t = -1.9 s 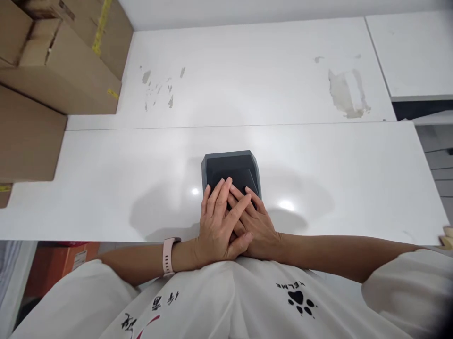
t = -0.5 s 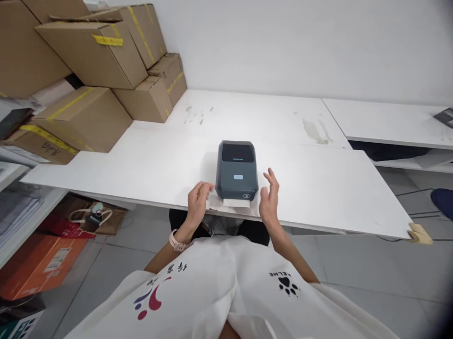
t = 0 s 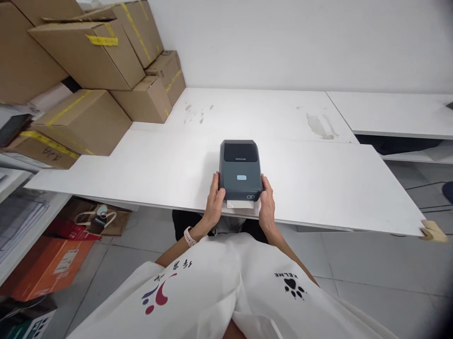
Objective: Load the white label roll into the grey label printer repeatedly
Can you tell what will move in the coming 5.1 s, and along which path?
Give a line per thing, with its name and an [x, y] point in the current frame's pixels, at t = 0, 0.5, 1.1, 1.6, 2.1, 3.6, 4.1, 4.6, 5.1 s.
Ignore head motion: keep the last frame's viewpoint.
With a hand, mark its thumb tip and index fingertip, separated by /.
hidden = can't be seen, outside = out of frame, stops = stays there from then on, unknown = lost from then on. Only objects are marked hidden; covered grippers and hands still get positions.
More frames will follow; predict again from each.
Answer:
grey label printer: [240, 170] [240, 157] [239, 151] [240, 151] [241, 151] [239, 167] stops
white label roll: hidden [238, 165] [235, 162] [288, 169] [263, 157] hidden hidden hidden hidden
left hand: [221, 188]/[216, 172] [223, 160]/[217, 147] [222, 170]/[223, 165] [222, 170]/[223, 164] [222, 170]/[222, 164] [229, 168]/[222, 152] [218, 189]/[220, 192] [237, 204]/[235, 217] [222, 189]/[218, 175]
right hand: [262, 193]/[263, 176] [257, 117]/[274, 91] [236, 174]/[228, 157] [276, 174]/[288, 158] [250, 170]/[248, 149] [254, 174]/[250, 156] [257, 179]/[248, 169] [247, 184]/[242, 177] [244, 192]/[249, 178]

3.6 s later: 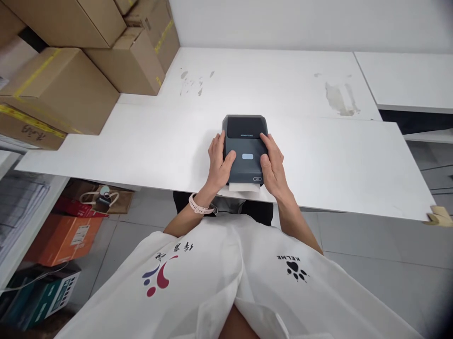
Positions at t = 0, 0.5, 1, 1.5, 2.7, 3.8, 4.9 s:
grey label printer: [245, 151] [243, 154] [244, 153] [245, 153] [246, 131] [246, 121] [247, 118]
left hand: [233, 152]/[224, 132] [220, 175]/[222, 177] [241, 191]/[238, 204] [224, 175]/[220, 159] [224, 152]/[223, 144] stops
right hand: [262, 158]/[258, 137] [265, 164]/[254, 152] [253, 170]/[247, 162] [248, 179]/[255, 162] [266, 95]/[271, 71] [245, 159]/[236, 135] [243, 154]/[235, 131]

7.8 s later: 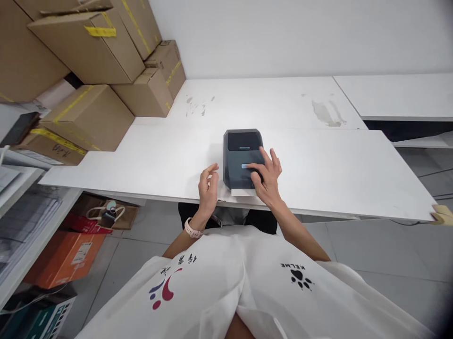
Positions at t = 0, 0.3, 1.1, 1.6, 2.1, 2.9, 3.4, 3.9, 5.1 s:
grey label printer: [243, 159] [244, 159] [244, 159] [244, 140] [245, 135] [243, 137] [244, 136] [243, 137] [243, 155]
white label roll: [242, 155] [242, 155] [242, 155] [242, 155] [241, 155] [294, 160] [269, 149] [238, 154] hidden
left hand: [217, 175]/[219, 169] [228, 179]/[224, 162] [226, 181]/[221, 165] [226, 155]/[221, 146] [226, 161]/[225, 154] [226, 161]/[225, 154] [226, 161]/[225, 154] [226, 161]/[225, 154] [245, 157]/[238, 137]
right hand: [255, 173]/[249, 167] [266, 181]/[266, 166] [260, 183]/[267, 165] [263, 110]/[280, 82] [239, 147]/[236, 136] [282, 166]/[295, 150] [261, 160]/[261, 144] [232, 161]/[232, 147] [252, 158]/[251, 138]

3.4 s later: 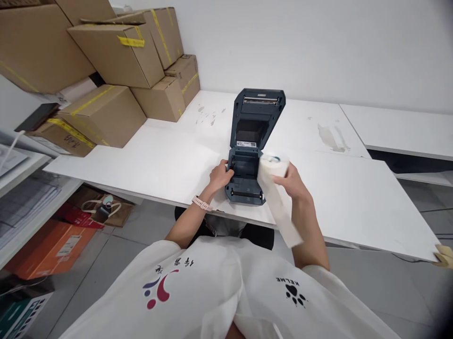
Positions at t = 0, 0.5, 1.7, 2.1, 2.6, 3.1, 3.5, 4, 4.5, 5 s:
grey label printer: [250, 150] [249, 150] [247, 168] [249, 170] [248, 174] [247, 172] [248, 173] [251, 156] [251, 147] [251, 149]
white label roll: [273, 166] [242, 166] hidden hidden hidden hidden hidden [246, 167] [245, 165] [269, 166]
left hand: [230, 172]/[229, 164] [230, 172]/[229, 164] [250, 171]/[244, 151] [245, 177]/[239, 158] [239, 203]/[235, 211] [224, 188]/[224, 179] [232, 196]/[225, 177] [232, 163]/[228, 152] [231, 172]/[235, 164] [231, 173]/[236, 164]
right hand: [265, 176]/[266, 159] [236, 172]/[237, 159] [256, 172]/[258, 153] [260, 174]/[269, 157] [262, 180]/[272, 164] [249, 179]/[259, 158] [260, 194]/[271, 179] [270, 129]/[295, 105] [241, 156]/[240, 146] [263, 179]/[262, 154]

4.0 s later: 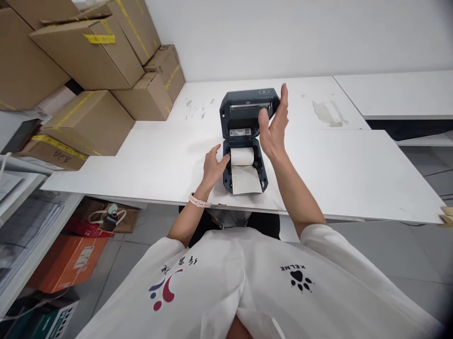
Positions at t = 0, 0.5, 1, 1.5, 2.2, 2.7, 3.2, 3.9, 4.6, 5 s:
grey label printer: [245, 144] [245, 135] [245, 137] [245, 138] [244, 134] [245, 134] [245, 135] [243, 151] [244, 158] [245, 160]
white label roll: [242, 156] [241, 155] [265, 152] [287, 164] [252, 155] [242, 147] [240, 153] [243, 157] hidden hidden
left hand: [227, 154]/[222, 144] [228, 164]/[231, 156] [228, 165]/[231, 155] [228, 164]/[230, 153] [228, 164]/[230, 153] [229, 164]/[230, 152] [227, 165]/[231, 154] [217, 154]/[219, 151] [235, 169]/[228, 156] [236, 169]/[228, 157]
right hand: [261, 113]/[284, 82] [235, 146]/[233, 135] [260, 166]/[256, 140] [278, 172]/[289, 154] [256, 167]/[250, 146] [243, 158]/[237, 141] [236, 155]/[235, 145] [286, 110]/[265, 116] [258, 176]/[263, 155] [258, 179]/[265, 160]

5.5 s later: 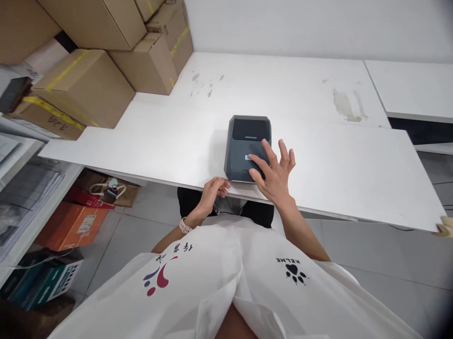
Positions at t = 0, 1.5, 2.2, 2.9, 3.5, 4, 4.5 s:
grey label printer: [248, 149] [247, 148] [248, 150] [249, 148] [250, 123] [251, 122] [252, 120]
left hand: [224, 178]/[228, 183] [244, 183]/[244, 184] [217, 171]/[224, 172] [230, 165]/[226, 149] [231, 146]/[229, 131] [235, 140]/[229, 134] [233, 139]/[230, 137]
right hand: [250, 169]/[248, 157] [246, 173]/[247, 156] [267, 170]/[271, 150] [269, 169]/[276, 148] [281, 49]/[305, 13] [241, 150]/[239, 131] [246, 154]/[239, 136]

